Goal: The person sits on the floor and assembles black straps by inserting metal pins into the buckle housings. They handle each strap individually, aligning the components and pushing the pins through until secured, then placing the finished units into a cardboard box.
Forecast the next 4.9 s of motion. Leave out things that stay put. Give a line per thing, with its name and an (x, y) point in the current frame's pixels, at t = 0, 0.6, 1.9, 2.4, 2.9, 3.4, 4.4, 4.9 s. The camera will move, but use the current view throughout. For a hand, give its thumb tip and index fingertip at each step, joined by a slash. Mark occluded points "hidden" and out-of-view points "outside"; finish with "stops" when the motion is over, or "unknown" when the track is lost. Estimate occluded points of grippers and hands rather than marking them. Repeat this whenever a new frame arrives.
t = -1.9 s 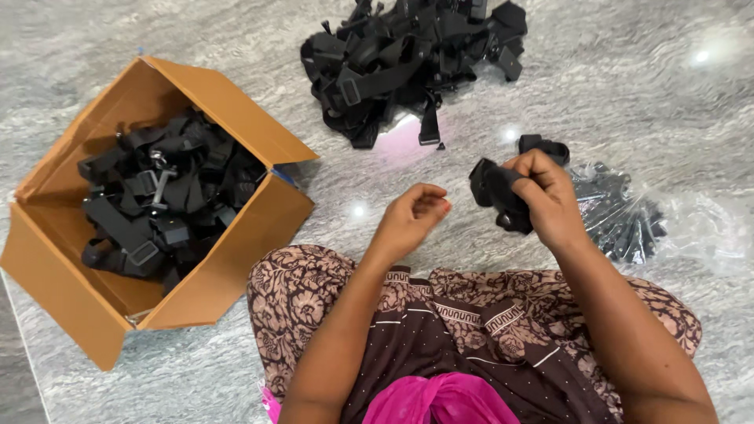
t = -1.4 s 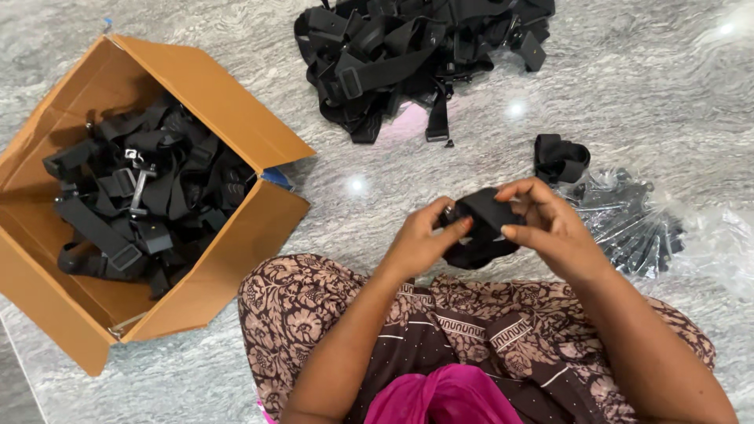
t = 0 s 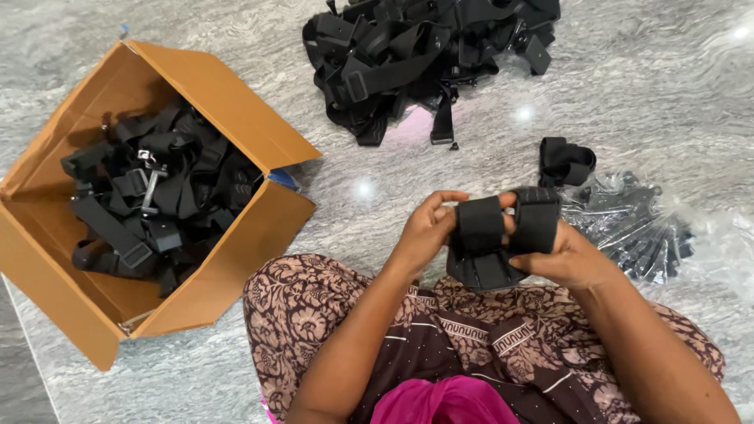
black head strap with buckle plate: (501, 236) (509, 215) (486, 203) (474, 190) (482, 194) (468, 241) (471, 235) (484, 234)
left hand: (463, 209)/(467, 202) (473, 221)/(482, 217) (469, 225)/(473, 207) (385, 216)/(439, 164) (438, 238)/(444, 167) (385, 191)/(461, 188) (392, 251)/(475, 209) (402, 262)/(477, 225)
right hand: (518, 264)/(502, 205) (518, 246)/(513, 203) (539, 213)/(528, 154) (496, 224)/(520, 158) (533, 225)/(543, 154) (510, 294)/(491, 276) (503, 203)/(472, 213) (540, 191)/(511, 180)

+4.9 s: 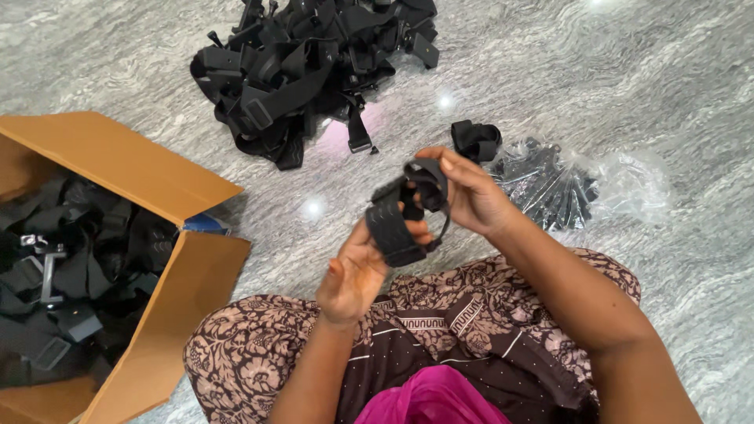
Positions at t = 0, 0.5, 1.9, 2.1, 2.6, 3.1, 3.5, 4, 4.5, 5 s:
black head strap with buckle plate: (406, 214) (386, 213) (395, 224) (403, 215) (414, 195) (399, 206) (397, 184) (404, 192) (317, 153) (24, 340)
left hand: (334, 263)/(397, 207) (339, 246)/(371, 190) (381, 219)/(374, 198) (389, 220)/(382, 199) (417, 238)/(408, 210) (371, 206)/(363, 179) (338, 186)/(331, 164) (375, 195)/(394, 186) (296, 202)/(271, 177) (119, 247)/(137, 206)
right hand: (443, 161)/(417, 158) (417, 205)/(405, 177) (418, 186)/(401, 190) (428, 167)/(400, 174) (464, 146)/(413, 141) (410, 192)/(397, 183) (415, 204)/(411, 202) (409, 228)/(388, 187) (401, 227)/(389, 196) (391, 249)/(375, 202)

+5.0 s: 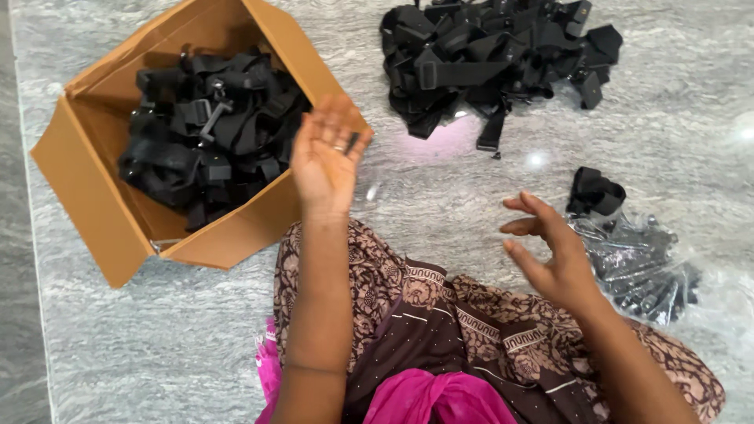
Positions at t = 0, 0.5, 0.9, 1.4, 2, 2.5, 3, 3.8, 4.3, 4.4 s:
tangled bunch of black straps: (465, 65) (465, 65) (465, 65) (465, 65) (475, 64) (472, 123) (456, 157) stops
black head strap with phone clamp: hidden hidden hidden hidden hidden hidden (480, 211) (483, 199) (601, 278) (632, 295)
left hand: (304, 120)/(327, 98) (395, 122)/(423, 118) (463, 125)/(469, 122) (525, 117)/(528, 46) (530, 64)/(511, 38) (508, 143)/(484, 117) (454, 218)/(462, 194) (490, 178)/(482, 168) (558, 253)/(583, 226) (578, 286)/(623, 231)
right hand: (506, 245)/(524, 195) outside outside (506, 264)/(501, 225) (490, 276)/(488, 244) (481, 292)/(480, 259) (501, 248)/(505, 223) (519, 200)/(544, 176) (638, 267)/(681, 284) (638, 261)/(692, 272)

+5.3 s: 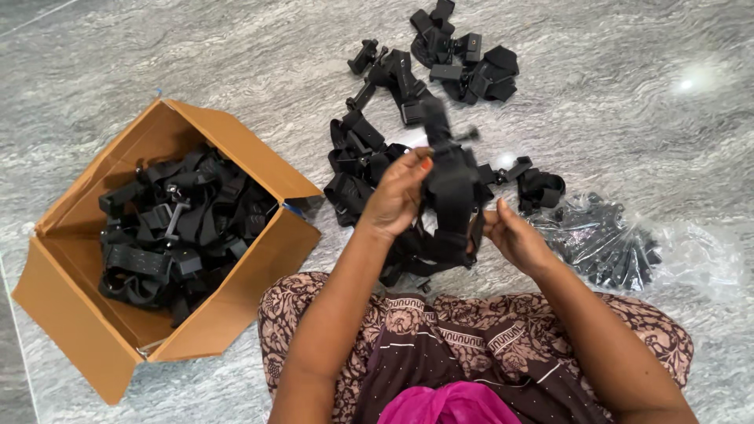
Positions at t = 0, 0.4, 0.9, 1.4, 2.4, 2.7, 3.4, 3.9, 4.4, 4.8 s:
black head strap with phone clamp: (451, 188) (446, 183) (493, 205) (515, 207) (466, 215) (456, 234) (459, 235) (452, 231) (465, 215) (456, 195)
left hand: (429, 164)/(432, 152) (380, 155)/(392, 135) (460, 195)/(471, 174) (489, 228)/(485, 210) (462, 212)/(460, 205) (470, 236)/(460, 229) (471, 210)/(461, 228) (469, 205)/(442, 225) (473, 215)/(471, 189) (466, 203)/(438, 152)
right hand: (505, 196)/(469, 225) (599, 187)/(527, 175) (630, 162)/(578, 171) (618, 165)/(601, 157) (538, 178)/(530, 171) (498, 208)/(488, 205) (490, 211)/(484, 240) (477, 230)/(480, 246) (474, 229)/(479, 218) (483, 219)/(498, 186)

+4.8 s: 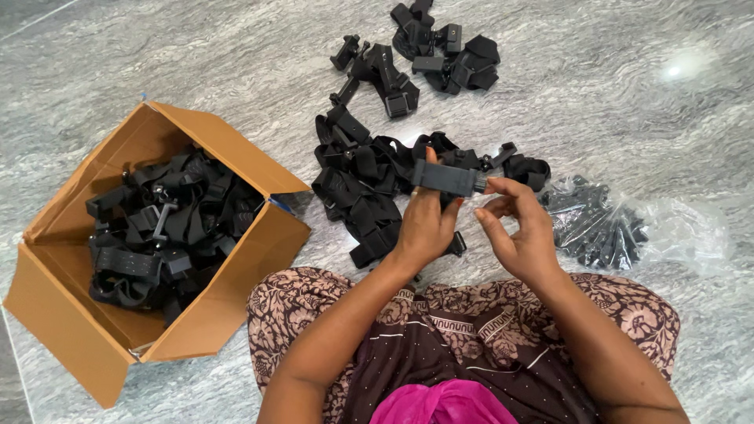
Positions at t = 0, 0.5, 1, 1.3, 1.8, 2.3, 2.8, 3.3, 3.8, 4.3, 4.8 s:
black head strap with phone clamp: (449, 191) (455, 200) (462, 205) (459, 210) (456, 200) (468, 219) stops
left hand: (460, 198)/(429, 149) (464, 209)/(446, 168) (456, 213)/(467, 177) (440, 214)/(453, 200) (446, 211)/(445, 200) (461, 225)/(466, 210) (463, 225)/(465, 217) (466, 228)/(468, 220) (467, 229)/(470, 221) (466, 228)/(471, 218) (465, 226)/(464, 218)
right hand: (478, 214)/(491, 180) (490, 205)/(495, 193) (496, 215)/(478, 240) (478, 230)/(469, 249) (480, 206)/(489, 197) (486, 214)/(497, 203) (484, 218)/(508, 183) (492, 220)/(502, 195) (493, 224)/(499, 196) (490, 222)/(503, 193) (489, 214)/(506, 182)

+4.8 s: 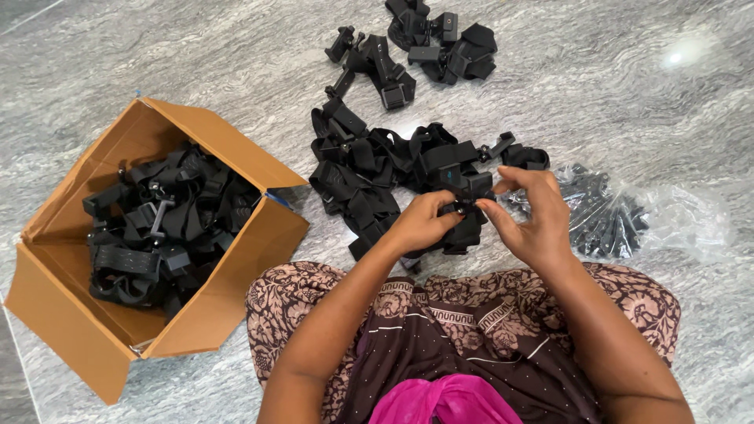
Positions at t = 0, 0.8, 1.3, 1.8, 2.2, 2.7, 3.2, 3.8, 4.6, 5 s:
right hand: (483, 203)/(500, 170) (485, 198)/(492, 175) (514, 200)/(527, 209) (477, 199)/(486, 185) (477, 197)/(491, 183) (477, 211)/(474, 194) (485, 201)/(494, 182) (483, 211)/(478, 190) (484, 206)/(498, 172) (480, 205)/(491, 174)

